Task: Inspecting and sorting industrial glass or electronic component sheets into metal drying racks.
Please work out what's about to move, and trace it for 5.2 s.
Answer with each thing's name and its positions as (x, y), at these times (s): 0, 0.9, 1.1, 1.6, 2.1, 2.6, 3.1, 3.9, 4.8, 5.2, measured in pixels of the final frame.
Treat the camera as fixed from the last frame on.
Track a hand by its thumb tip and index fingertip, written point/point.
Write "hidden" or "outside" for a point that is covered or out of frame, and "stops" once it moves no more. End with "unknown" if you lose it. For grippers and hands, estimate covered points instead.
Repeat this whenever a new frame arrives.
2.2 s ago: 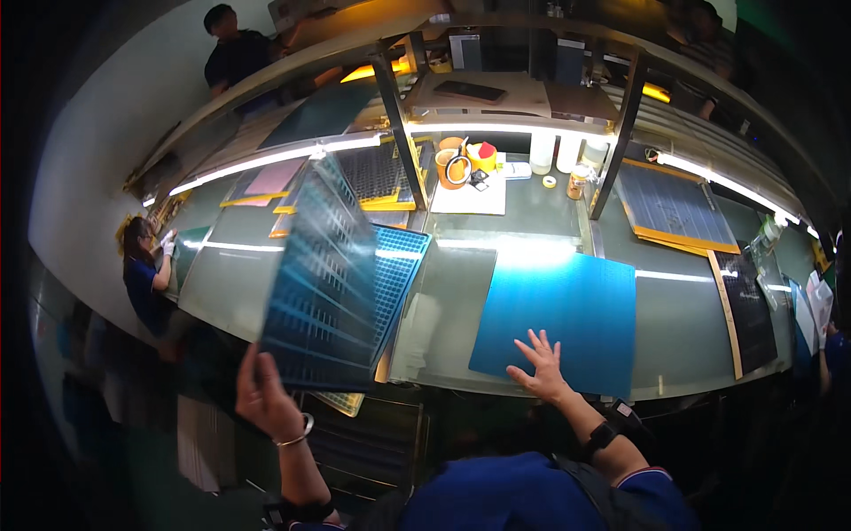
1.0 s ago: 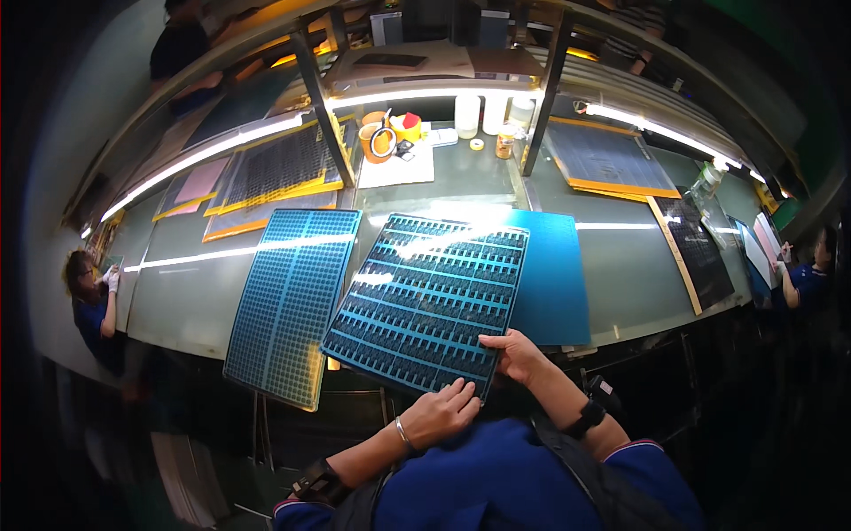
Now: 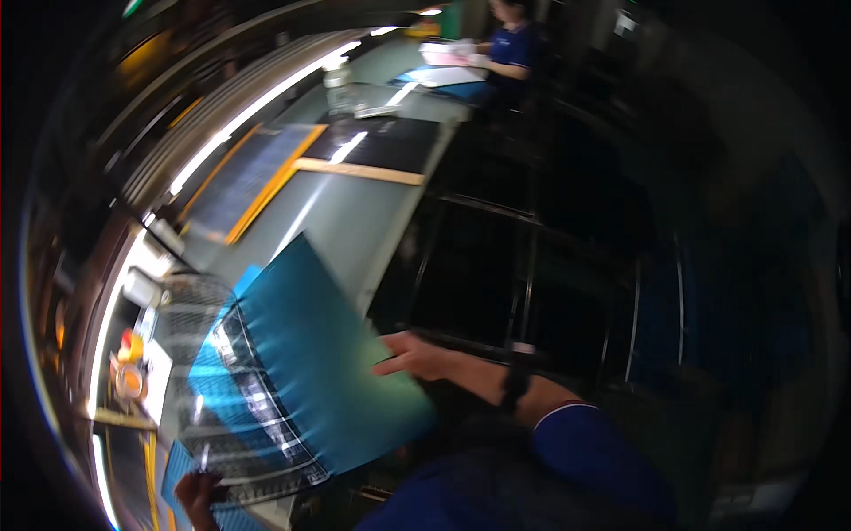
black-patterned transparent film sleeve: (223, 398) (240, 383) (237, 385) (237, 382) (239, 380) (238, 385) (248, 399) (327, 383) (277, 353) (280, 353)
blue circuit board panel: (326, 365) (571, 321) (566, 324) (560, 321) (553, 314) (549, 314) hidden hidden hidden hidden
left hand: (210, 468)/(212, 468) (248, 450)/(244, 449) (248, 453)/(244, 453) (256, 448)/(252, 449) (262, 445)/(258, 447) (268, 460)/(265, 461) (233, 474)/(240, 480) (339, 489)/(321, 488) (275, 445)/(257, 426) (293, 459)/(275, 433)
right hand: (387, 371)/(376, 358) (570, 350)/(576, 339) (563, 351)/(570, 339) (562, 342)/(566, 334) (557, 331)/(561, 321) (548, 327)/(554, 329) (559, 319)/(572, 314) (397, 351)/(391, 347) (334, 298)/(333, 292) (340, 299)/(338, 293)

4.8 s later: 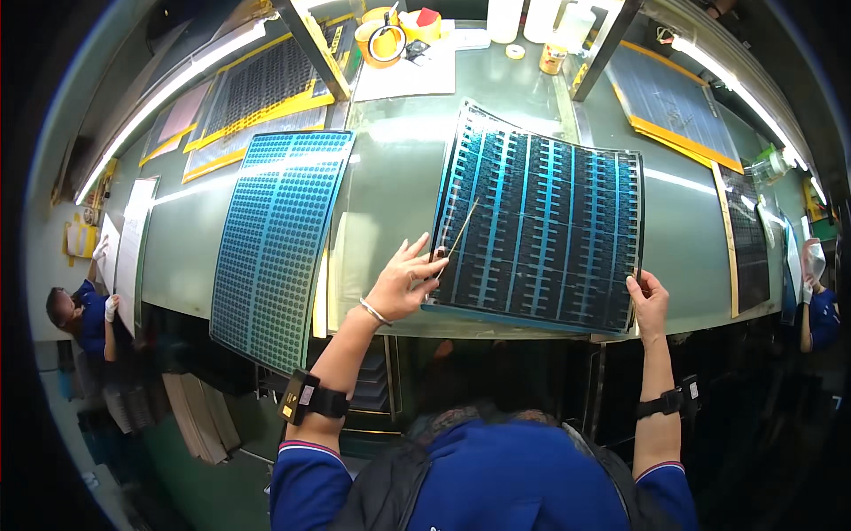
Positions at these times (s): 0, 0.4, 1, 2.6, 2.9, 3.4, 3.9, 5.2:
black-patterned transparent film sleeve: (539, 228) (538, 231) (542, 228) (527, 243) (524, 241) (530, 236) (529, 204) (529, 204)
blue circuit board panel: (539, 228) (539, 228) (539, 228) (532, 239) (526, 238) (531, 235) (529, 204) (529, 204)
left hand: (432, 281)/(446, 252) (426, 308)/(450, 277) (431, 304)/(454, 272) (421, 317)/(434, 278) (461, 295)/(451, 260) (481, 153)/(466, 131) (473, 164)/(458, 140) (473, 166)/(457, 140)
right hand: (630, 280)/(632, 272) (629, 284)/(631, 276) (632, 283)/(634, 277) (613, 187)/(617, 166) (609, 190)/(621, 171) (608, 188)/(624, 168) (601, 336)/(629, 289) (603, 199)/(618, 177)

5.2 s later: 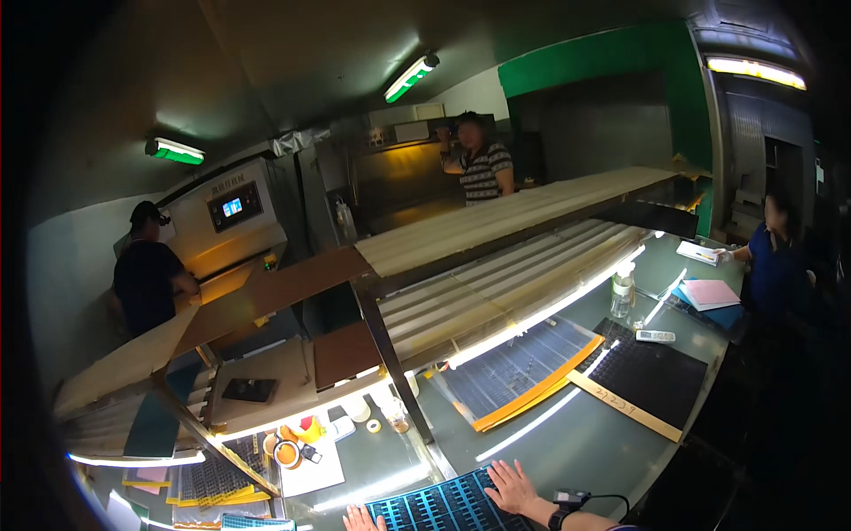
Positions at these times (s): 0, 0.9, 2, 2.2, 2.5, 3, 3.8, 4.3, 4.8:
black-patterned transparent film sleeve: (445, 511) (445, 511) (445, 511) (445, 511) (445, 511) outside outside outside outside
blue circuit board panel: (445, 511) (445, 511) (445, 511) (445, 511) (445, 511) outside outside outside outside
left hand: (379, 526)/(360, 512) outside outside outside outside outside outside outside outside
right hand: (488, 493)/(490, 470) outside/(523, 508) outside/(531, 530) outside/(533, 527) outside outside outside outside outside/(562, 526)

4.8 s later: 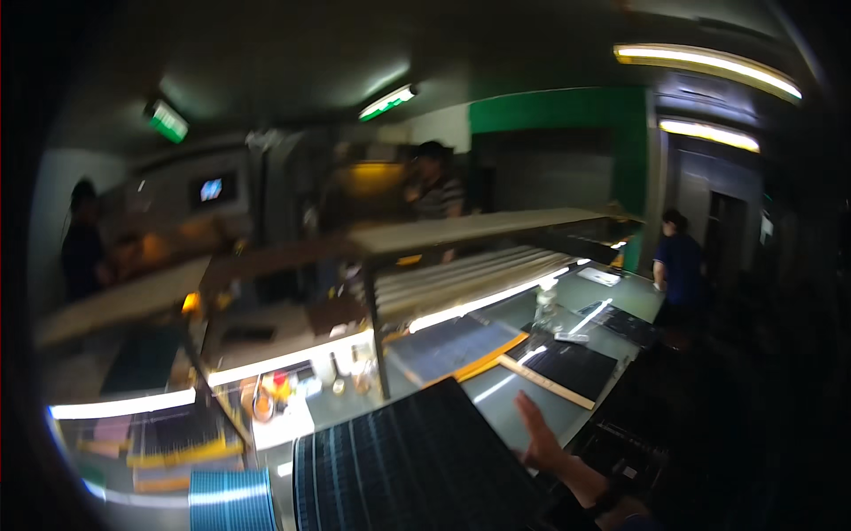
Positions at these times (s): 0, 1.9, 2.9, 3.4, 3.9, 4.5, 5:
left hand: (314, 530)/(323, 524) outside outside outside (554, 512)/(558, 503) (523, 501)/(515, 504) (531, 508)/(524, 510)
right hand: (515, 442)/(518, 408) (476, 491)/(476, 478) (613, 504)/(615, 501) (632, 527)/(637, 525) outside outside outside

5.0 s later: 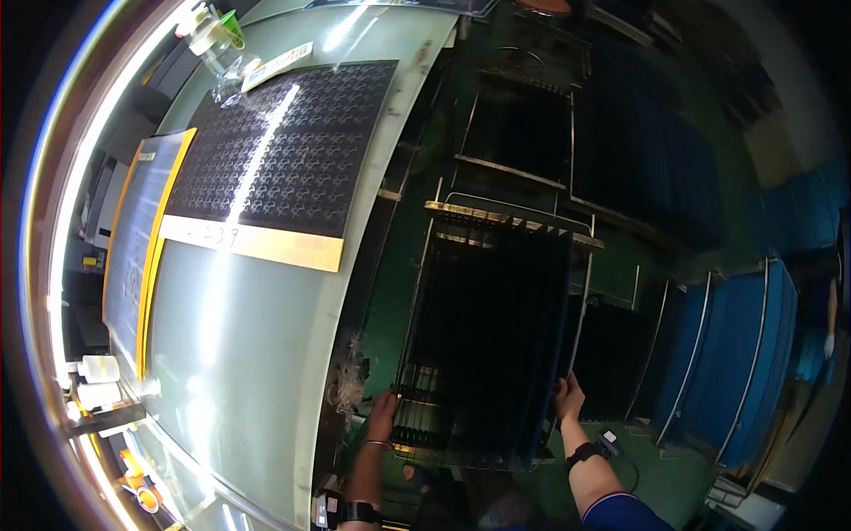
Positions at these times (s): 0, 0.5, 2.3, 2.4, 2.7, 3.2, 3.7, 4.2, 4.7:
metal rack of dark panels: (489, 339) (488, 338) hidden hidden hidden hidden outside outside outside
left hand: (387, 397)/(385, 389) (387, 383)/(392, 374) (726, 502)/(724, 497) (727, 502)/(725, 498) (731, 527)/(726, 527) outside outside outside outside
right hand: (562, 379)/(569, 369) (573, 334)/(564, 350) unknown

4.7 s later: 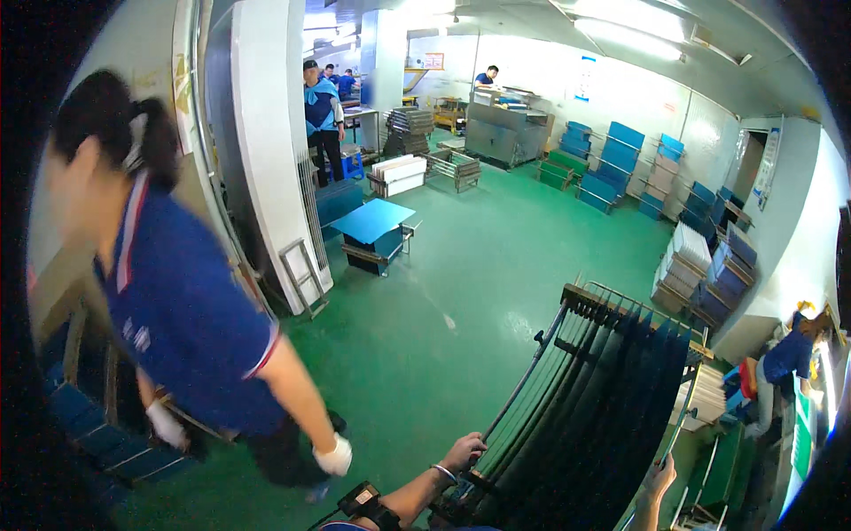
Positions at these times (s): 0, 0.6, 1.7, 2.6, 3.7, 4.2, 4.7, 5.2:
metal rack of dark panels: (592, 412) (519, 297) (451, 251) (440, 251) hidden hidden hidden hidden
left hand: (483, 449)/(485, 450) (453, 337)/(450, 337) (409, 273)/(415, 278) (411, 307)/(411, 311) (446, 522)/(446, 524) outside outside unknown
right hand: (671, 456)/(658, 464) (590, 323)/(587, 332) (497, 281)/(493, 285) (445, 349)/(444, 355) (306, 488)/(303, 488) outside unknown

